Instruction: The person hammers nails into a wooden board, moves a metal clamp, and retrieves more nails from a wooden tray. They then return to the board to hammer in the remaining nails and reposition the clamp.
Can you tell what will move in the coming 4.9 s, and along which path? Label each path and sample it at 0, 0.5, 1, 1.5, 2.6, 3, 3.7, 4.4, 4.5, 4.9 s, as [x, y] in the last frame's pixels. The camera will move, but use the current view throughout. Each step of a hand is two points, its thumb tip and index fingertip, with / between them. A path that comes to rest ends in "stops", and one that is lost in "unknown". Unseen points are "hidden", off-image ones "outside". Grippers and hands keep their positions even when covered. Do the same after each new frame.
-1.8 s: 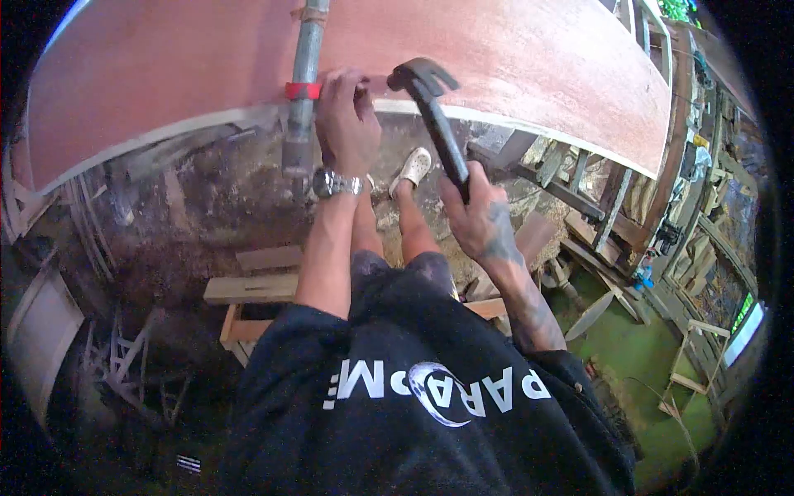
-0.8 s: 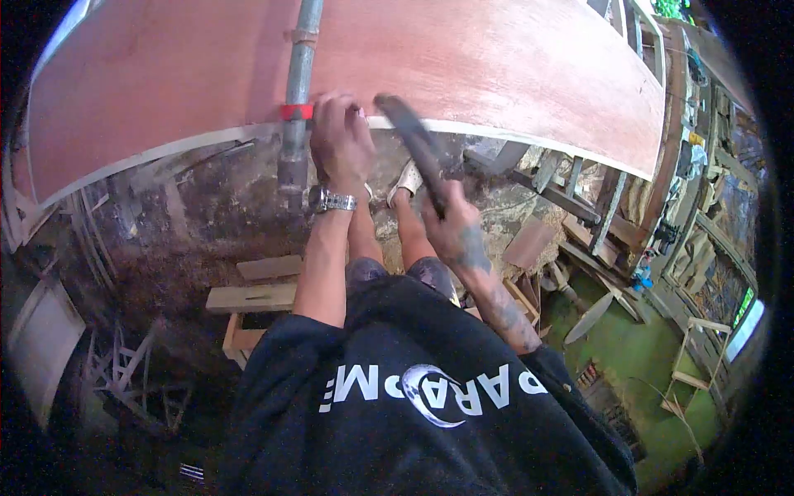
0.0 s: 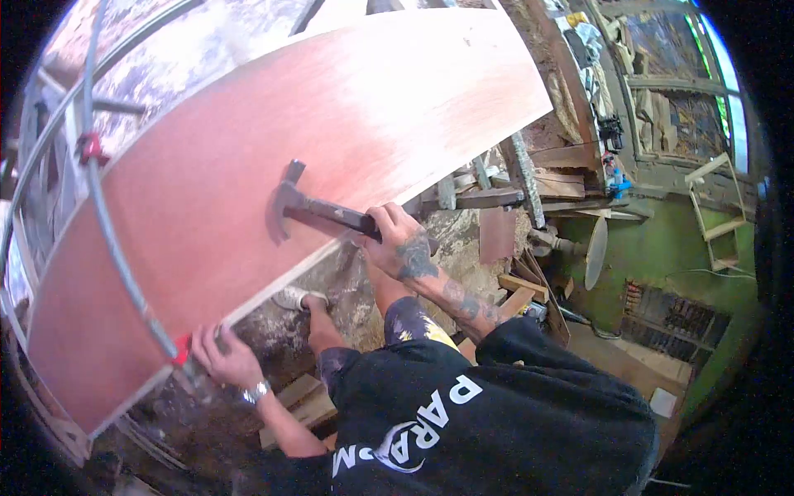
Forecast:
claw hammer: [320, 211] [365, 175] [365, 175] [365, 175] [309, 208] [334, 192] [339, 191] [333, 186] [336, 185] [353, 179]
metal pipe clamp with red jaws: [114, 248] [114, 248] [114, 248] [114, 248] [155, 328] [76, 320] [53, 288] [65, 342] stops
few small nails: hidden [471, 40] [471, 40] [466, 42] [252, 225] stops
left hand: [221, 328]/[211, 325] [211, 268]/[213, 268] [470, 37]/[468, 33] [464, 40]/[458, 43] [207, 389]/[199, 383] [121, 418]/[116, 408] [92, 395]/[91, 392] [166, 335]/[161, 326] [181, 331]/[180, 326] [172, 349]/[170, 347]
right hand: [363, 237]/[372, 216] [483, 42]/[482, 39] [481, 32]/[478, 32] [473, 42]/[472, 42] [281, 216]/[273, 197] [327, 208]/[331, 183] [331, 203]/[333, 180] [329, 206]/[330, 182] [334, 204]/[335, 181] [359, 205]/[373, 192]

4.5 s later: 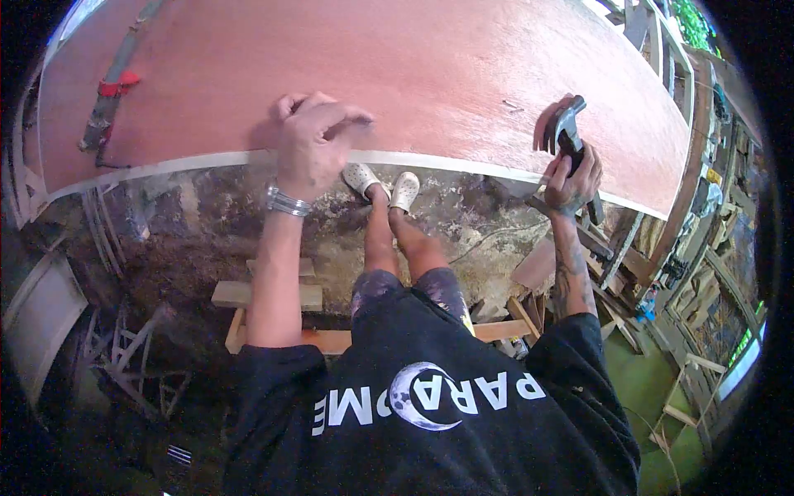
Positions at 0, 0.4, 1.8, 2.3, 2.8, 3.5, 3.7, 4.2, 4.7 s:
claw hammer: [571, 141] [572, 147] [373, 170] [375, 156] [515, 149] [446, 169] [367, 157] [520, 211] [586, 197]
few small nails: [511, 107] [511, 107] [511, 107] [511, 107] [511, 107] [511, 107] [511, 107] [511, 107] [493, 100]
left hand: [351, 124]/[362, 118] [301, 136]/[301, 131] [303, 141]/[301, 139] [301, 138]/[301, 137] [301, 138]/[300, 127] [289, 135]/[283, 125] [283, 131]/[278, 120] [398, 118]/[397, 100] [484, 105]/[482, 100]
right hand: [570, 155]/[585, 142] [576, 170]/[584, 170] [389, 236]/[395, 208] [398, 223]/[404, 199] [419, 255]/[436, 229] [394, 232]/[400, 201] [387, 207]/[390, 181] [515, 238]/[526, 225] [569, 227]/[566, 226]

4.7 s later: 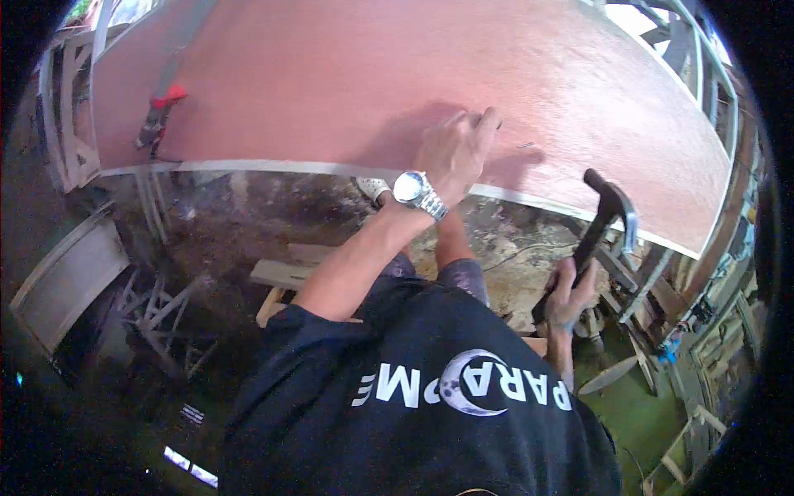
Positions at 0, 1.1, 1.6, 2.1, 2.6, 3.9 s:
claw hammer: [598, 229] [377, 236] [388, 166] [401, 170] [404, 192] [309, 278]
left hand: [483, 132]/[483, 127] [240, 131]/[242, 129] [147, 50]/[149, 39] [143, 26]/[145, 27] [150, 20]/[149, 24] [245, 149]/[249, 150]
right hand: [571, 259]/[570, 257] [350, 267]/[361, 266] [383, 211]/[402, 198] [386, 185]/[404, 179] [387, 202]/[413, 198] [276, 286]/[278, 295]

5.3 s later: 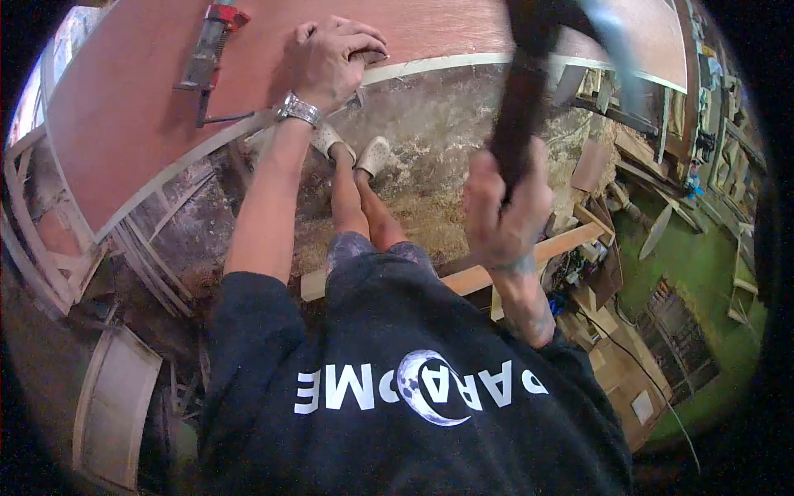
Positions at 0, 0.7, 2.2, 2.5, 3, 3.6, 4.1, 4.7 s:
claw hammer: [524, 93] [451, 102] [608, 185] [614, 165] [590, 153] [405, 93] [343, 107] [350, 103]
left hand: [376, 55]/[381, 55] [358, 35]/[361, 26] [589, 29]/[577, 18] [540, 22]/[532, 11] [304, 83]/[305, 79] [286, 89]/[289, 80] [288, 88]/[290, 81] [274, 89]/[273, 75]
right hand: [477, 156]/[489, 143] [435, 145]/[447, 136] [598, 202]/[595, 209] [605, 179]/[605, 188] [577, 173]/[570, 186] [422, 150]/[430, 134] [366, 159]/[388, 144] [371, 149]/[387, 127]

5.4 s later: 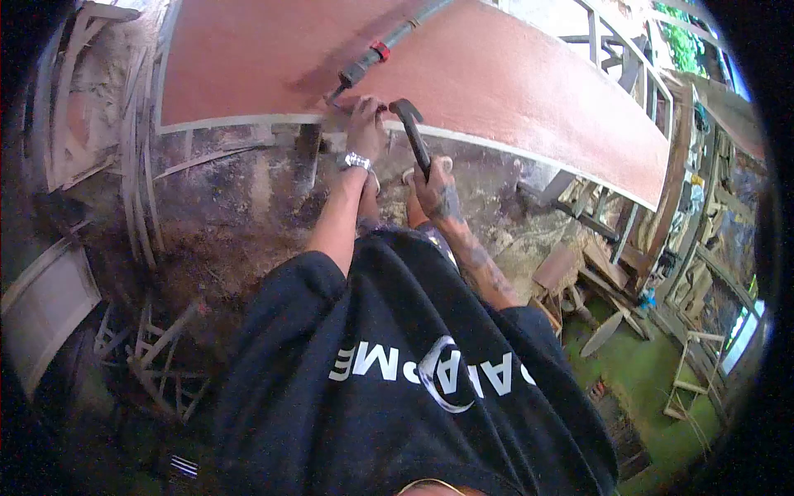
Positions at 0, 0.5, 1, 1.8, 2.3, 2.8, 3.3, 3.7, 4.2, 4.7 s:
claw hammer: [416, 140] [435, 148] [460, 163] [516, 126] stops
left hand: [380, 112]/[381, 105] [380, 130]/[387, 121] [386, 125]/[389, 116] [376, 233]/[368, 230] [536, 236]/[534, 232] [609, 285]/[607, 285] [624, 268]/[623, 264] [655, 243]/[653, 239] [698, 202]/[699, 202] [692, 191]/[690, 189]
right hand: [416, 171]/[427, 169] [432, 176]/[440, 177] [456, 191]/[465, 191] [545, 186]/[548, 181] [546, 316]/[543, 316] [533, 323]/[532, 320] [595, 323]/[593, 320] [624, 314]/[622, 313] [644, 267]/[643, 267] [651, 258]/[650, 258]

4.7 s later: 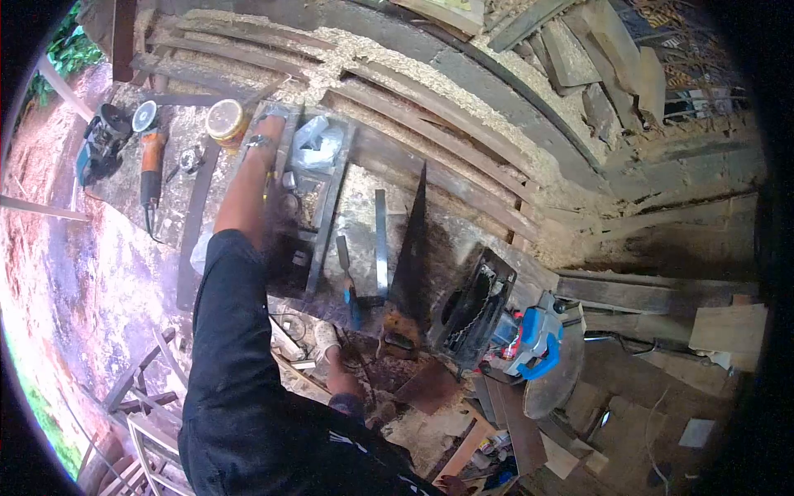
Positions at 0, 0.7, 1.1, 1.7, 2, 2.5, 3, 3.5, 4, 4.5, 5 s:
handful of nails: hidden hidden hidden [245, 270] outside outside outside outside outside outside outside
left hand: [279, 124]/[278, 127] [277, 124]/[277, 127] [270, 127]/[270, 130] [255, 290]/[253, 264] outside outside outside outside outside outside outside
right hand: [421, 414]/[419, 415] [412, 400]/[410, 400] [416, 400]/[415, 399] [439, 411]/[436, 407] [464, 425]/[460, 421] [434, 436]/[433, 434] outside outside outside outside outside

